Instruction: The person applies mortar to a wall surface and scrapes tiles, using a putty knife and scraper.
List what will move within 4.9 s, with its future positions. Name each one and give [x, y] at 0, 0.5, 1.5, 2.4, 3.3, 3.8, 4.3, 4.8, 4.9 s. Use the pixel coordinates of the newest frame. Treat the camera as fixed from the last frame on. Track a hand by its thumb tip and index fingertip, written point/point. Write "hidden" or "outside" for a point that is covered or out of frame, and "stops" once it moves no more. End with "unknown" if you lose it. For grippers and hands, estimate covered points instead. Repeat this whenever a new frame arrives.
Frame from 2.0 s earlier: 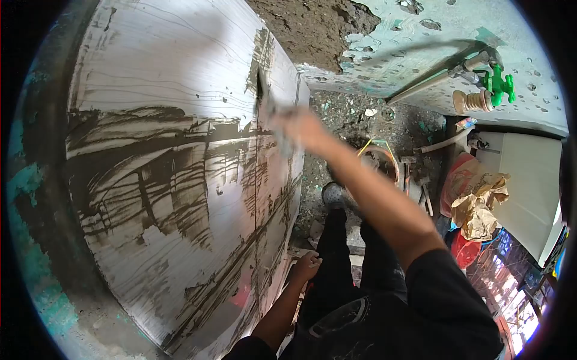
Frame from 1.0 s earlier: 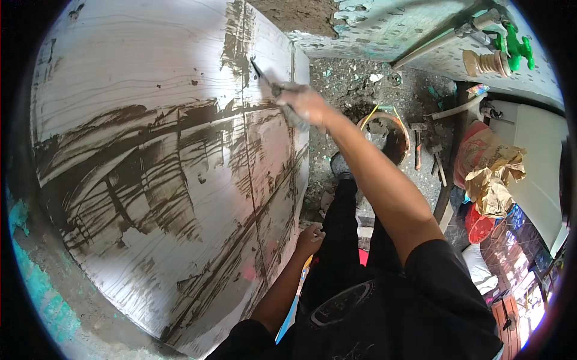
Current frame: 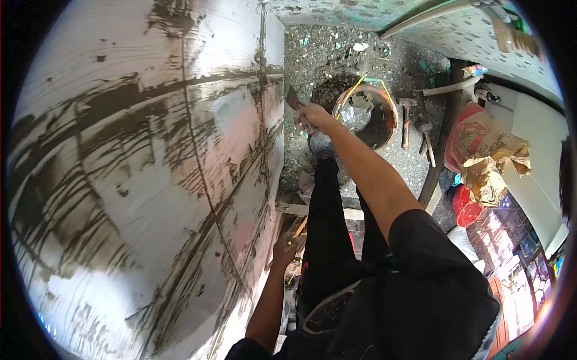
mortar-coated putty knife: [299, 109] [279, 98] [280, 91] [282, 91] [295, 92] [285, 78] [280, 67] [287, 85] [283, 84]
left hand: [297, 239]/[294, 234] [318, 250]/[314, 247] [308, 249]/[304, 246] [310, 247]/[306, 245] [308, 245]/[305, 242] stops
right hand: [299, 112]/[296, 115] [279, 96]/[278, 99] [280, 95]/[277, 91] [282, 94]/[278, 88] [296, 91]/[290, 88] [289, 84]/[285, 81] [284, 71]/[279, 68] [287, 86]/[285, 87] [284, 86]/[281, 85]

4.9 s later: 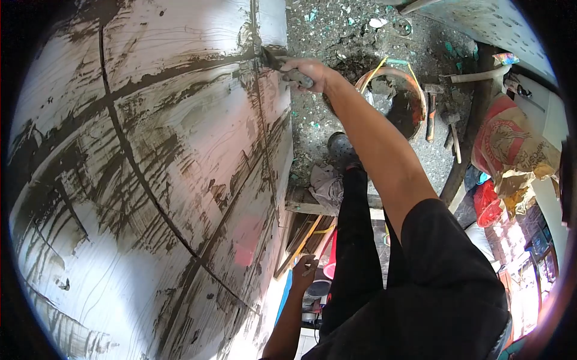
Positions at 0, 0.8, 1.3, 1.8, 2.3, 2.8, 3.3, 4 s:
mortar-coated putty knife: [284, 67] [292, 71] [283, 173] [293, 159] [230, 302] [185, 359] [222, 341] [170, 355]
left hand: [317, 261]/[313, 257] [316, 265]/[313, 261] [339, 267]/[335, 263] [351, 290]/[346, 286] [348, 305]/[345, 301] [335, 318]/[333, 314] [341, 326]/[340, 323] [335, 334]/[335, 330]
right hand: [285, 71]/[281, 69] [294, 76]/[291, 78] [295, 189]/[288, 176] [300, 169]/[293, 168] [234, 306]/[233, 300] outside/[183, 355] [218, 342]/[229, 340] [154, 349]/[168, 358]

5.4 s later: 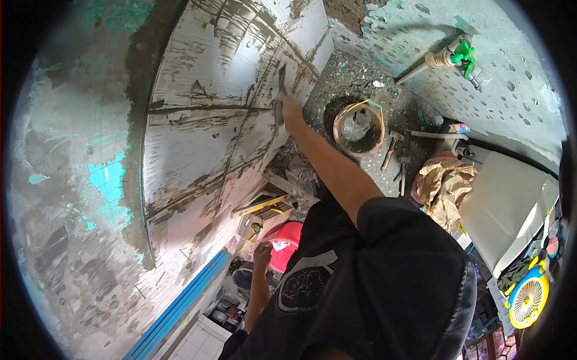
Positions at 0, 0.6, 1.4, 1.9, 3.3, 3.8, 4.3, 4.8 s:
mortar-coated putty knife: [280, 93] [264, 72] [283, 51] [291, 44] [283, 28] outside [273, 94] [249, 137]
left hand: [272, 246]/[271, 244] [275, 252]/[275, 250] [275, 252]/[274, 249] [273, 251]/[272, 249] [268, 240]/[269, 238] [283, 244]/[282, 241] [278, 259]/[276, 256] [260, 254]/[262, 256]
right hand: [279, 97]/[275, 95] [268, 74]/[265, 76] [286, 57]/[282, 56] [293, 38]/[289, 44] [281, 25]/[283, 29] outside [274, 100]/[275, 103] [247, 140]/[245, 138]

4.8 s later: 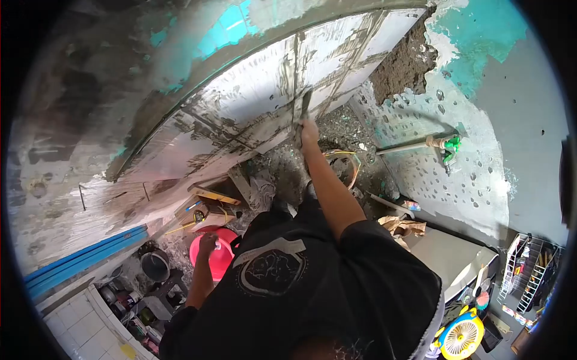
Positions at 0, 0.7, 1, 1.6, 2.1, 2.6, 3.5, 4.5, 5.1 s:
mortar-coated putty knife: [303, 116] [272, 100] [301, 102] [309, 92] [287, 82] [265, 93] [298, 87] [244, 157] [211, 145]
left hand: [216, 236]/[217, 239] [211, 240]/[213, 240] [213, 235]/[214, 234] [218, 246]/[219, 245] [216, 245]/[217, 245] [215, 240]/[217, 239] [216, 252]/[218, 251] [226, 274]/[228, 275] [222, 262]/[224, 261]
right hand: [301, 117]/[298, 115] [262, 110]/[275, 95] [305, 100]/[301, 103] [310, 86]/[304, 89] [270, 89]/[279, 79] [257, 106]/[268, 86] [298, 87]/[295, 90] [247, 151]/[243, 155] [221, 134]/[216, 139]

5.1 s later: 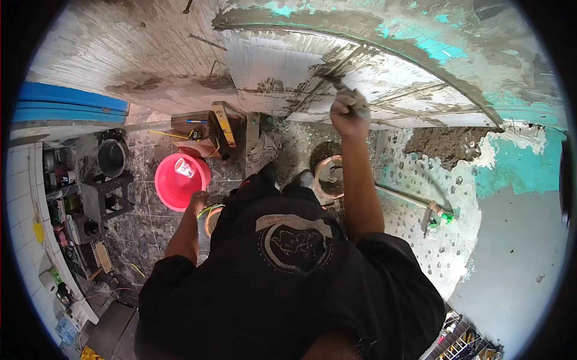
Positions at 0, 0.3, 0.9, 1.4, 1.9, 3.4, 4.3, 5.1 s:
mortar-coated putty knife: [343, 90] [393, 86] [301, 72] [276, 87] [375, 78] [329, 173] [255, 115] [288, 117]
left hand: [208, 193]/[209, 194] [213, 192]/[214, 193] [213, 189]/[214, 190] [208, 196]/[209, 195] [211, 200]/[210, 200] [243, 251]/[244, 246] [179, 200]/[179, 203] [153, 175]/[153, 177]
right hand: [359, 91]/[355, 91] [415, 95]/[408, 97] [296, 69]/[330, 63] [271, 88]/[282, 84] [397, 84]/[391, 83] [326, 162]/[324, 164] [255, 113]/[255, 116] [282, 120]/[282, 120]

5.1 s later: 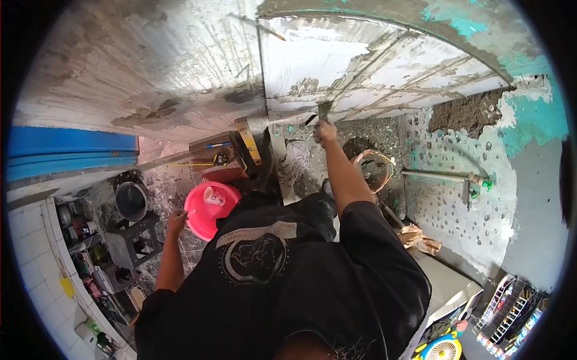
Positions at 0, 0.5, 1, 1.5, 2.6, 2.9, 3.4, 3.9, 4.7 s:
mortar-coated putty knife: [323, 119] [319, 130] [339, 120] [353, 107] [367, 107] [374, 102] [374, 103] [393, 94] [371, 116]
left hand: [186, 211]/[186, 213] [187, 232]/[187, 233] [194, 239]/[193, 240] [204, 211]/[203, 211] [205, 222]/[204, 225] [219, 236]/[220, 238] [236, 229]/[235, 228] [237, 233]/[236, 233] [216, 211]/[215, 211]
right hand: [318, 123]/[318, 124] [317, 130]/[317, 130] [338, 120]/[335, 122] [353, 109]/[350, 108] [372, 116]/[374, 109] [379, 109]/[381, 102] [377, 109]/[380, 103] [399, 105]/[400, 97] [376, 122]/[379, 116]

